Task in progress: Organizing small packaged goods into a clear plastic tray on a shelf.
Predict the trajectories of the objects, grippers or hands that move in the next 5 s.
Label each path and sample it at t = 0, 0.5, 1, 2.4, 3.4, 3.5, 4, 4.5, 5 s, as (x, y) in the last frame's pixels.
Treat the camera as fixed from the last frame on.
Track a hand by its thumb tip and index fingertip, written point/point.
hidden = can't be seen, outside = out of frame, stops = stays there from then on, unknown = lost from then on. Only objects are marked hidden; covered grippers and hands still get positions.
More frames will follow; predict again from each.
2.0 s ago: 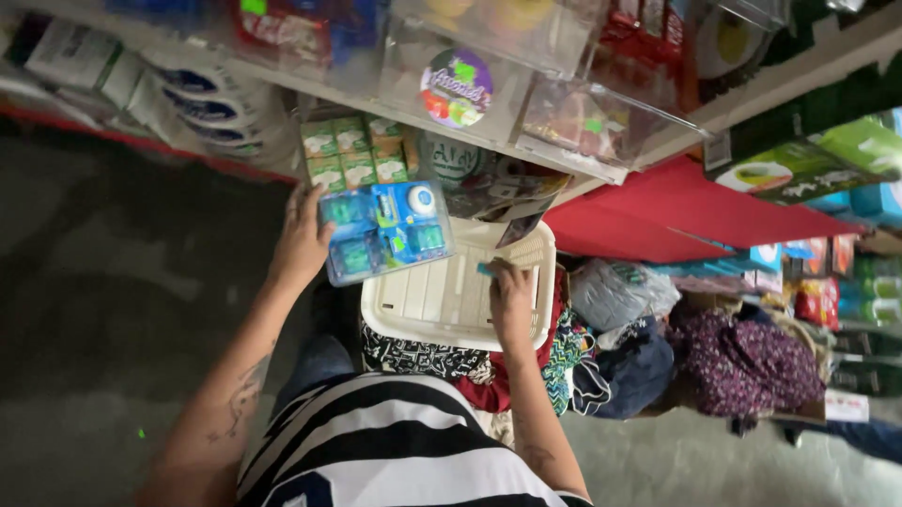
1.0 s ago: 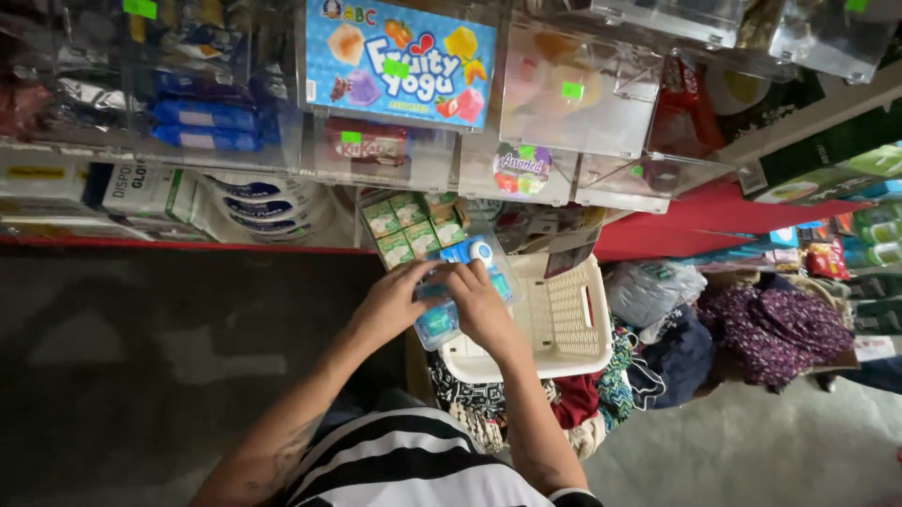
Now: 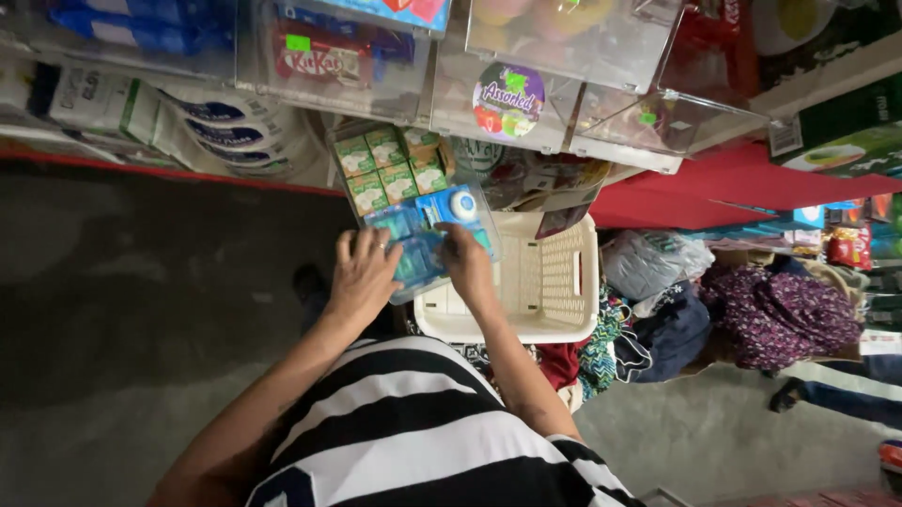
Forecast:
clear plastic tray of packaged goods: (413, 211) (415, 214) (413, 216) (409, 219) (406, 218) (406, 218) (411, 214) (442, 238) (474, 242)
left hand: (401, 286)/(396, 246) (402, 251)/(402, 219) (395, 248)/(399, 218) (362, 227)/(348, 207) (367, 214)/(352, 194) (367, 215)/(352, 195) (382, 202)/(351, 157) (314, 178)/(292, 164) (356, 172)/(345, 173)
right hand: (441, 251)/(439, 230) (428, 239)/(422, 215) (426, 246)/(417, 227) (472, 209)/(475, 187) (452, 161)/(463, 138) (453, 167)/(462, 153) (474, 214)/(484, 199) (509, 252)/(510, 242) (528, 272)/(526, 260)

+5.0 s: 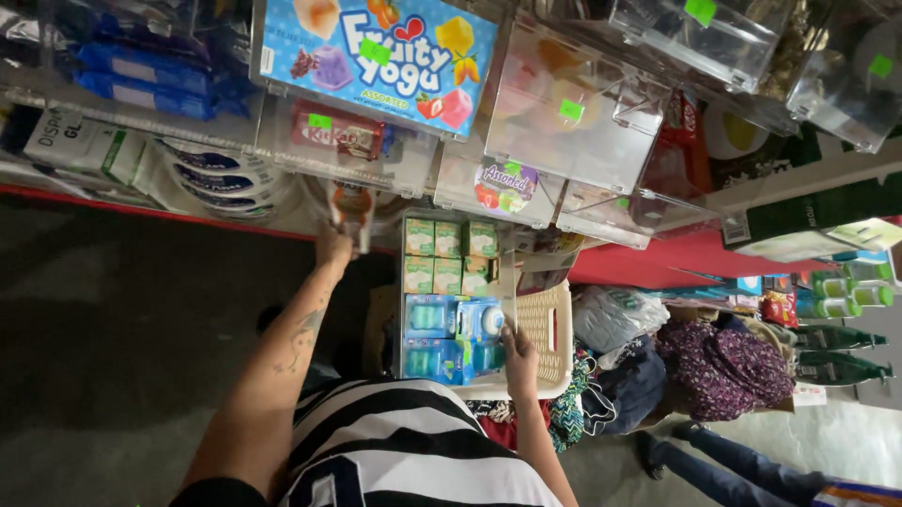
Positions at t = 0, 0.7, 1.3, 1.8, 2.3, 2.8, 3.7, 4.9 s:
clear plastic tray of packaged goods: (455, 297) (442, 302) (439, 301) (446, 289) (436, 288) (431, 284) (424, 277) (448, 257)
orange and white packaged item: (351, 206) hidden hidden (350, 185) (345, 182) stops
left hand: (346, 220)/(334, 220) (371, 175)/(364, 159) (385, 164)/(372, 140) (365, 190)/(345, 154) (358, 180)/(351, 155) (401, 269)/(389, 241) (366, 318)/(372, 262) (398, 290)/(398, 230)
right hand: (505, 330)/(504, 317) (489, 329)/(489, 317) (485, 326)/(486, 315) (491, 318)/(491, 306) (487, 316)/(488, 305) (478, 321)/(478, 310) (473, 313)/(472, 301) (458, 315)/(451, 319)

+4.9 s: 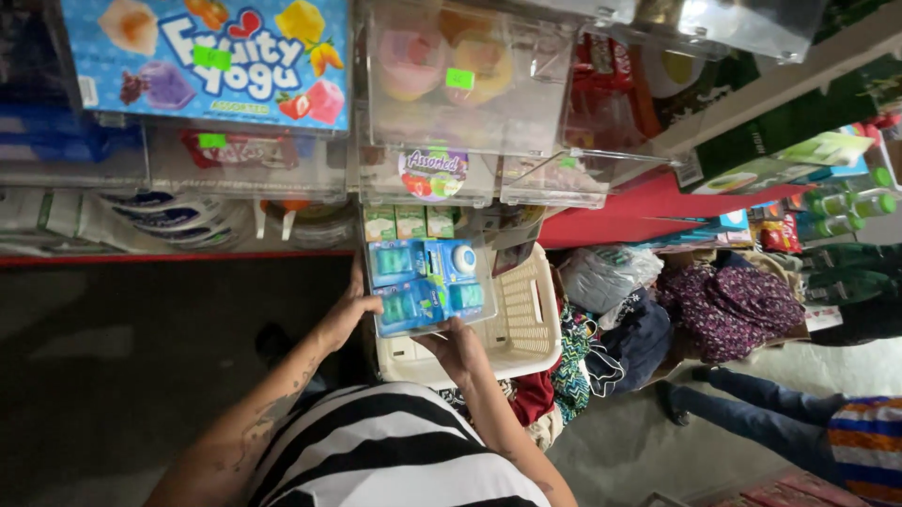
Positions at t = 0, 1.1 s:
clear plastic tray of packaged goods: (424, 259) (402, 290)
left hand: (377, 306)/(366, 244) (394, 241)/(386, 208)
right hand: (449, 315)/(442, 321) (446, 343)/(435, 332)

